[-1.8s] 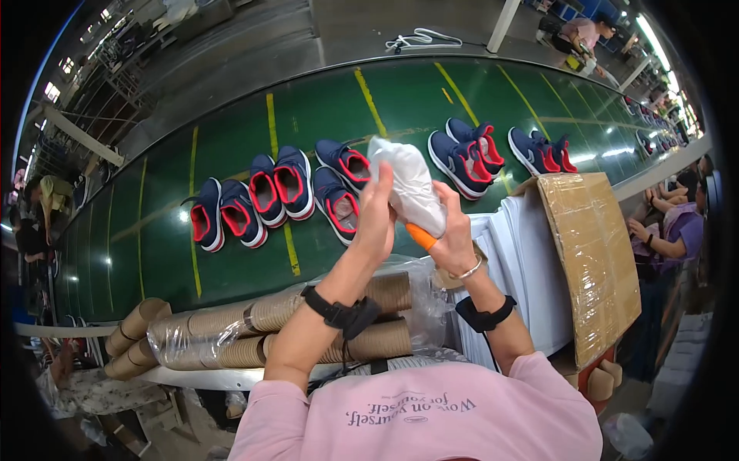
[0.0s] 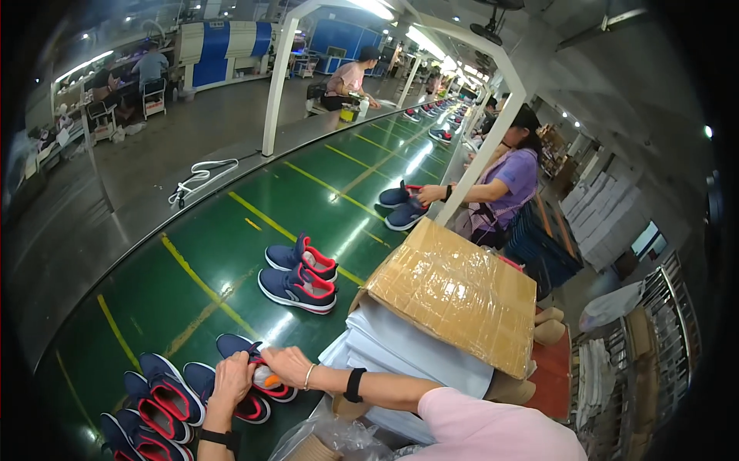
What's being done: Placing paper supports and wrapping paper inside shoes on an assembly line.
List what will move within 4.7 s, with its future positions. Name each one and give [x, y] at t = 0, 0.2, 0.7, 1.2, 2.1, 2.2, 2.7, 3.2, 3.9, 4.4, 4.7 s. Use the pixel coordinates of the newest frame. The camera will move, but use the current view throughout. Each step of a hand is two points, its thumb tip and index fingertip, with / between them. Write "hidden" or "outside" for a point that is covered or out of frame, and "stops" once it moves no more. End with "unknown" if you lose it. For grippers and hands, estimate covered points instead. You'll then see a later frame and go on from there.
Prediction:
navy sneaker with red lining: [256, 366] [252, 361] [287, 365] stops
brown cardboard shoe support: [350, 406] [350, 406] [348, 394] [350, 384] [288, 410] [288, 412] outside outside outside outside outside
white wrapping paper sheet: hidden hidden [391, 379] [394, 372] [359, 364] [342, 381] [296, 430] [298, 437] outside outside [308, 443]
left hand: [254, 368]/[246, 365] [262, 362]/[254, 362] [363, 396]/[343, 376] [352, 409]/[339, 376] [287, 410]/[293, 406] [293, 415]/[294, 408] outside outside outside outside outside
right hand: [271, 375]/[267, 360] [270, 359]/[262, 341] [397, 354]/[393, 338] [405, 334]/[402, 323] [358, 353]/[347, 347] [339, 365]/[327, 358] [279, 444]/[269, 441] [274, 460]/[264, 460] outside outside [309, 436]/[290, 421]

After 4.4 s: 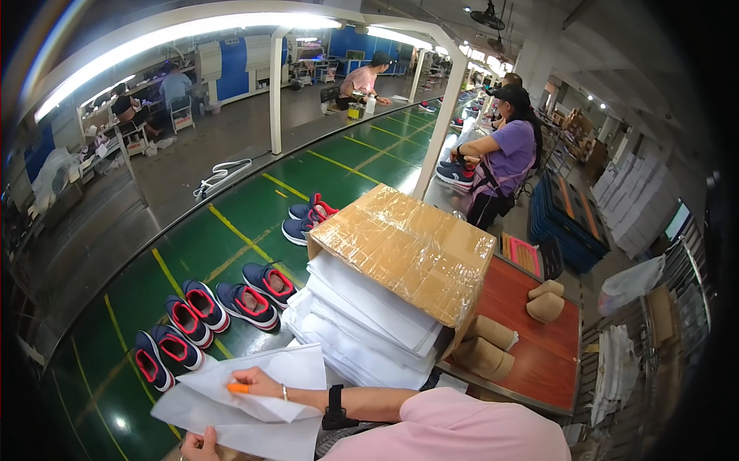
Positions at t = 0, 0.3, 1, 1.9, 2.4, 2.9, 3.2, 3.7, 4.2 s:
navy sneaker with red lining: [207, 305] [207, 305] [207, 305] [207, 305] [207, 305] [207, 305] [221, 287] [241, 288] [228, 288]
brown cardboard shoe support: [240, 424] [249, 413] [280, 374] hidden hidden hidden hidden hidden hidden
white wrapping paper sheet: [254, 386] [252, 352] [313, 307] [220, 316] [270, 327] [238, 292] [244, 292] hidden hidden
white wrapping paper sheet: [248, 432] [249, 421] [316, 399] stops
left hand: [209, 429]/[211, 436] [226, 445]/[221, 455] [290, 394]/[253, 361] [294, 323]/[289, 306] [255, 314]/[245, 299] [212, 295]/[210, 290] [224, 281]/[219, 272] [236, 280]/[234, 279] [223, 314]/[223, 309]
right hand: [229, 393]/[227, 391] [249, 340]/[240, 328] [299, 292]/[299, 277] [219, 299]/[247, 226] [234, 312]/[233, 297] [254, 308]/[249, 281] [258, 296]/[257, 272] [255, 285]/[248, 270] [284, 361]/[289, 346]

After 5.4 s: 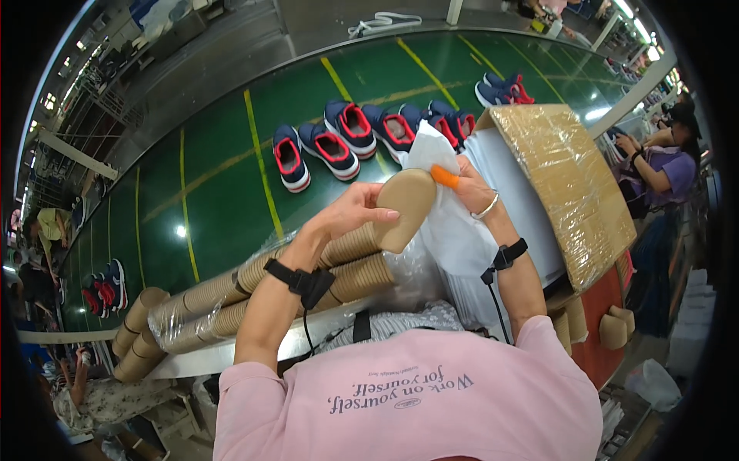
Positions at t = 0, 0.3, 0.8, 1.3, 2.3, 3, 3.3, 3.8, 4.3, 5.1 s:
navy sneaker with red lining: [351, 128] [351, 128] [351, 128] [351, 128] [351, 128] [371, 119] [378, 150] [375, 159] [372, 153] [410, 142]
white wrapping paper sheet: [450, 207] [426, 158] [372, 173] [328, 181] [445, 173] [418, 158] [403, 165] [396, 182] hidden hidden
brown cardboard shoe support: [404, 209] [384, 179] hidden hidden hidden hidden hidden hidden hidden hidden
left hand: [395, 216]/[402, 193] [381, 182]/[376, 167] [367, 179]/[359, 166] [352, 186]/[351, 173] [441, 175]/[439, 152] [371, 121]/[360, 111] [371, 153]/[367, 152] [377, 157]/[367, 161] [389, 163]/[385, 155] [362, 257]/[364, 217]
right hand: [434, 171]/[425, 169] [412, 155]/[412, 127] [391, 185]/[394, 154] [344, 180]/[332, 141] [427, 129]/[442, 121] [420, 163]/[433, 157] [408, 165]/[416, 161] [400, 184]/[405, 181] [379, 203]/[384, 178] [369, 239]/[369, 240]

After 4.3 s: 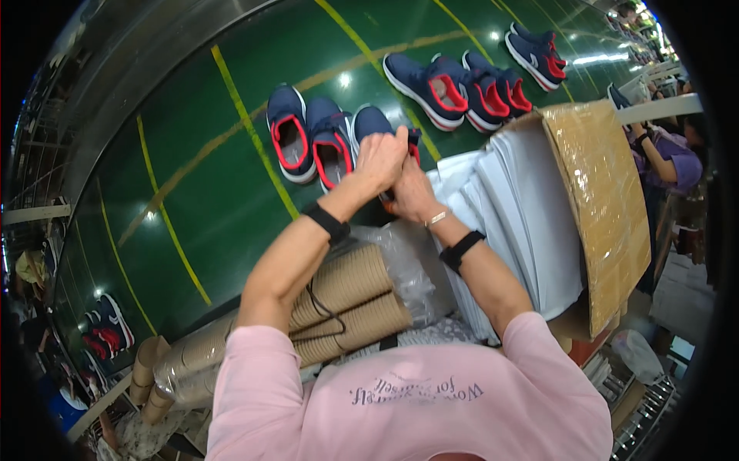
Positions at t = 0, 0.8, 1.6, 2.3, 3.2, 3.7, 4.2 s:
navy sneaker with red lining: [382, 150] [444, 148] stops
brown cardboard shoe support: hidden [382, 267] [455, 339] [381, 248] hidden hidden [561, 236]
white wrapping paper sheet: hidden hidden [507, 226] [425, 239] hidden hidden [564, 258]
left hand: [398, 151]/[393, 139] [381, 287]/[380, 240] [435, 356]/[450, 332] [390, 261]/[373, 233] [470, 272]/[486, 237] [487, 297]/[510, 279] [529, 313]/[540, 293]
right hand: [386, 196]/[391, 165] [385, 259]/[384, 259] [528, 182]/[532, 167] [414, 251]/[420, 242] [494, 277]/[496, 233] [547, 249]/[587, 210] [624, 269]/[642, 263]

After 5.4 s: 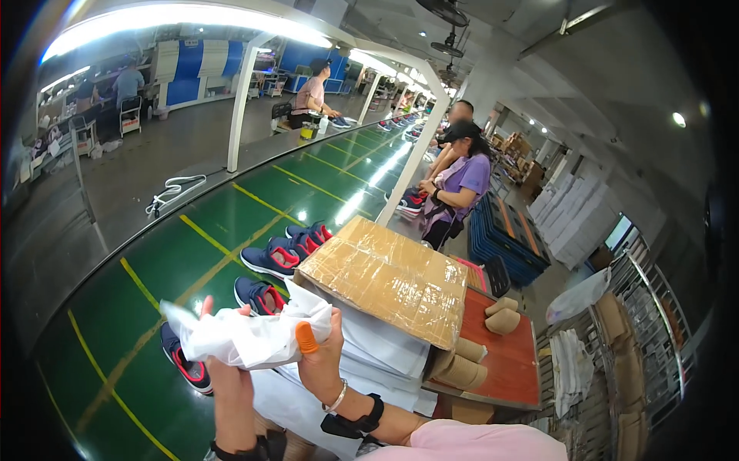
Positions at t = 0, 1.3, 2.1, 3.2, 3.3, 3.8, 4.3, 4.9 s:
navy sneaker with red lining: [186, 360] [199, 357] [199, 373] stops
white wrapping paper sheet: [254, 332] [218, 367] hidden hidden hidden hidden hidden hidden
white wrapping paper sheet: [298, 409] [298, 409] [298, 409] [307, 364] [309, 363] [221, 384] [280, 352] [318, 369]
brown cardboard shoe support: hidden hidden hidden [293, 409] [223, 410] [249, 376] [283, 334] hidden
left hand: [220, 327]/[225, 309] [191, 357]/[184, 351] [194, 386]/[190, 387] [299, 430]/[280, 411] [251, 425]/[236, 419] [312, 444]/[289, 415] [275, 367]/[242, 318] [305, 369]/[269, 338]
right hand: [294, 325]/[313, 310] [220, 372]/[222, 348] [250, 390]/[250, 376] [257, 368]/[252, 370] [229, 375]/[223, 373] [204, 370]/[190, 332] [286, 358]/[313, 309] [277, 326]/[287, 308]

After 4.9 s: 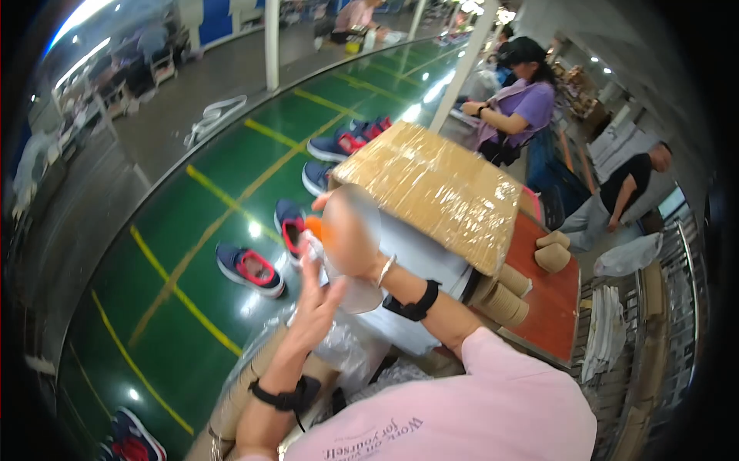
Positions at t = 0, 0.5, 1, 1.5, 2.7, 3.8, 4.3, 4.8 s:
navy sneaker with red lining: [292, 228] [292, 228] [265, 240] [251, 239] [259, 249] [259, 249] [259, 249] hidden
white wrapping paper sheet: [346, 271] [310, 233] [310, 245] [272, 236] hidden hidden hidden hidden
left hand: [337, 271]/[304, 237] [284, 231]/[283, 230] [253, 239]/[251, 228] [254, 235]/[245, 233] [205, 217]/[186, 196] [303, 183]/[293, 179] [539, 183]/[541, 153] unknown
right hand: [311, 224]/[323, 205] [322, 257]/[328, 226] [318, 270]/[323, 236] [288, 252]/[289, 227] [274, 216]/[272, 197] [300, 368]/[290, 368] outside outside

